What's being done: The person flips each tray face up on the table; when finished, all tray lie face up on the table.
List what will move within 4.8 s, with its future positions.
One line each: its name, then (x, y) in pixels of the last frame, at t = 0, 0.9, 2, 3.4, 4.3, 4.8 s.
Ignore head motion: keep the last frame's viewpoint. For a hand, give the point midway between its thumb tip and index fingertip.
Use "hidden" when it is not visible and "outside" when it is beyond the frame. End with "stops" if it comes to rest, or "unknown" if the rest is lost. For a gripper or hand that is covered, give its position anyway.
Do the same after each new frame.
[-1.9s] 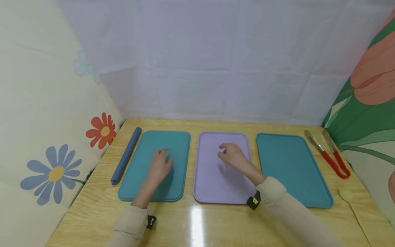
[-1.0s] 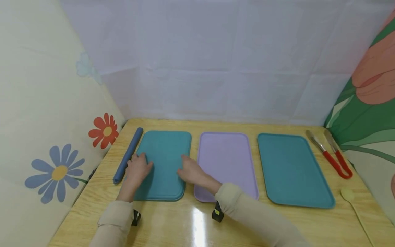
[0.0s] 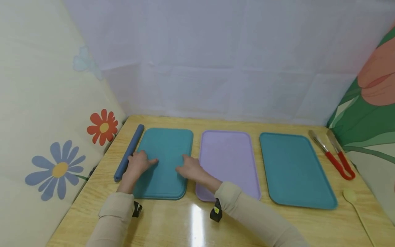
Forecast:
left hand: (138, 157) (139, 158) (141, 156) (141, 169) (157, 187) (158, 188)
right hand: (169, 159) (168, 155) (178, 153) (174, 152) (175, 148) (173, 145)

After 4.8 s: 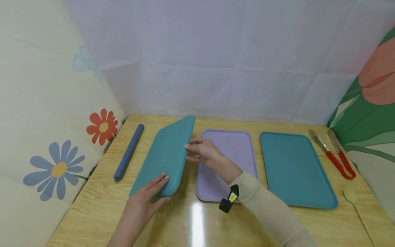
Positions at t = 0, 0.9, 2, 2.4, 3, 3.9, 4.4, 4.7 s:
teal plastic tray: (165, 156) (167, 153) (160, 154) (156, 154) (155, 156) (153, 159) stops
left hand: (158, 188) (155, 185) (140, 179) (134, 176) (125, 176) (119, 172) (117, 158) (117, 150)
right hand: (173, 144) (167, 135) (171, 141) (166, 157) (165, 160) (168, 166) (170, 168) (171, 168)

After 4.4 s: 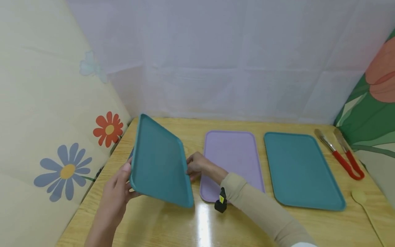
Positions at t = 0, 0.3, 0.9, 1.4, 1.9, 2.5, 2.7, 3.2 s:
left hand: (122, 159) (122, 152) (120, 146) (119, 155) (119, 161) (123, 164) stops
right hand: (174, 169) (175, 169) (177, 168) (178, 169) (180, 169) (184, 166) stops

